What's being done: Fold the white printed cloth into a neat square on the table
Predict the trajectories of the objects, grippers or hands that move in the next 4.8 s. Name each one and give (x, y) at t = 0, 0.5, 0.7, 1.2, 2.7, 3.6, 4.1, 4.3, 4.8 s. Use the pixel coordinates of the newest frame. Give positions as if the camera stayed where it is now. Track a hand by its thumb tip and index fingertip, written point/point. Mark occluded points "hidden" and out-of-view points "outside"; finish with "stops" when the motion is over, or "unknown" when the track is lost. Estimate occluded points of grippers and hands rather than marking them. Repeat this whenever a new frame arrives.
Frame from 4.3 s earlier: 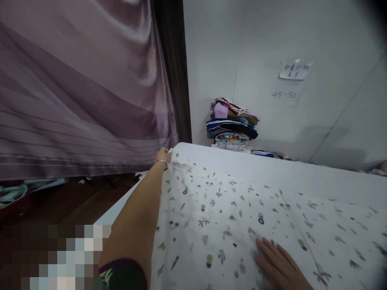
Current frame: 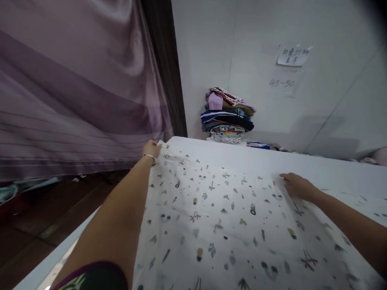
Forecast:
white printed cloth: (269, 234) (246, 216) (240, 218) (213, 262) (212, 263) (228, 284) outside outside outside
left hand: (160, 146)/(158, 146) (162, 140)/(161, 141) (174, 143)/(171, 144) (170, 168)/(168, 165) (57, 277)/outside outside unknown
right hand: (284, 183)/(280, 179) (267, 178)/(263, 175) (222, 164)/(219, 156) (176, 150)/(178, 152) (187, 132)/(187, 135) (200, 133)/(199, 134) (206, 133)/(207, 135) (204, 132)/(205, 134) (209, 129)/(210, 131)

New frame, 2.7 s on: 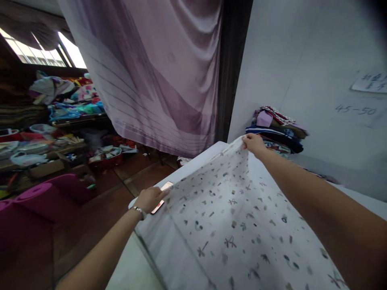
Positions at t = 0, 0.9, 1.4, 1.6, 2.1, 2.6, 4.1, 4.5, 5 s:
white printed cloth: (242, 230) (254, 243) (266, 255) (268, 257) (289, 275) outside outside outside outside
left hand: (168, 190)/(160, 200) (161, 208)/(158, 200) (156, 234)/(158, 221) (154, 241)/(158, 225) (163, 234)/(159, 222) outside unknown
right hand: (242, 138)/(241, 140) (254, 140)/(254, 140) (258, 141)/(260, 142) (257, 140)/(259, 141) (262, 139)/(264, 140) (344, 164)/(345, 164) outside unknown

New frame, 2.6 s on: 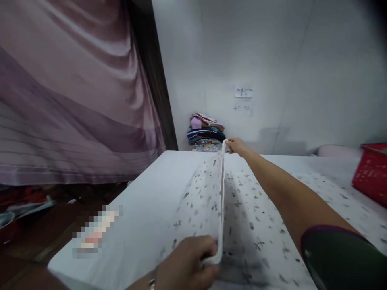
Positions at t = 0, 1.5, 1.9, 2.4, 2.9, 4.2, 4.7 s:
white printed cloth: (242, 217) (275, 206) (290, 223) (294, 228) (298, 227) (227, 207) (229, 210)
left hand: (212, 270)/(211, 269) outside (262, 199)/(257, 196) (226, 190)/(222, 197) unknown
right hand: (224, 142)/(225, 142) (308, 170)/(309, 165) (355, 197)/(353, 193) outside outside/(273, 259) (181, 266)/(179, 254) (287, 235)/(283, 228)

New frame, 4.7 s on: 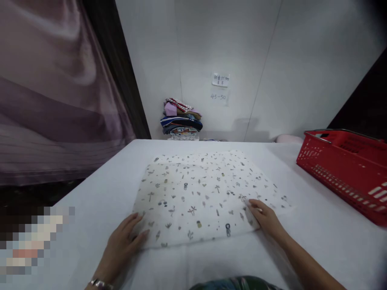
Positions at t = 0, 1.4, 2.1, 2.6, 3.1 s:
white printed cloth: (203, 193) (201, 196) (197, 181) (205, 182) (209, 181)
left hand: (144, 229)/(142, 217) (241, 212)/(249, 210) (250, 204)/(258, 202) (275, 197)/(279, 201) (270, 213)/(274, 211)
right hand: (250, 206)/(247, 202) (232, 170)/(233, 168) (222, 148)/(223, 145) (237, 149)/(237, 145) (241, 153)/(242, 147)

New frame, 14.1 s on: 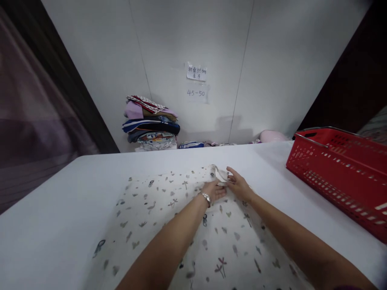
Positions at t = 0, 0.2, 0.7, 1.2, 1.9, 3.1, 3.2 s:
left hand: (220, 180)/(221, 183) (224, 176)/(222, 178) (225, 174)/(225, 173) (224, 172)/(224, 176) (224, 173)/(223, 178) (224, 179)/(221, 183) (225, 178)/(222, 182)
right hand: (227, 183)/(227, 168) (227, 178)/(229, 165) (226, 177)/(224, 171) (229, 175)/(225, 173) (229, 176)/(226, 175) (231, 179)/(228, 177) (230, 182)/(226, 179)

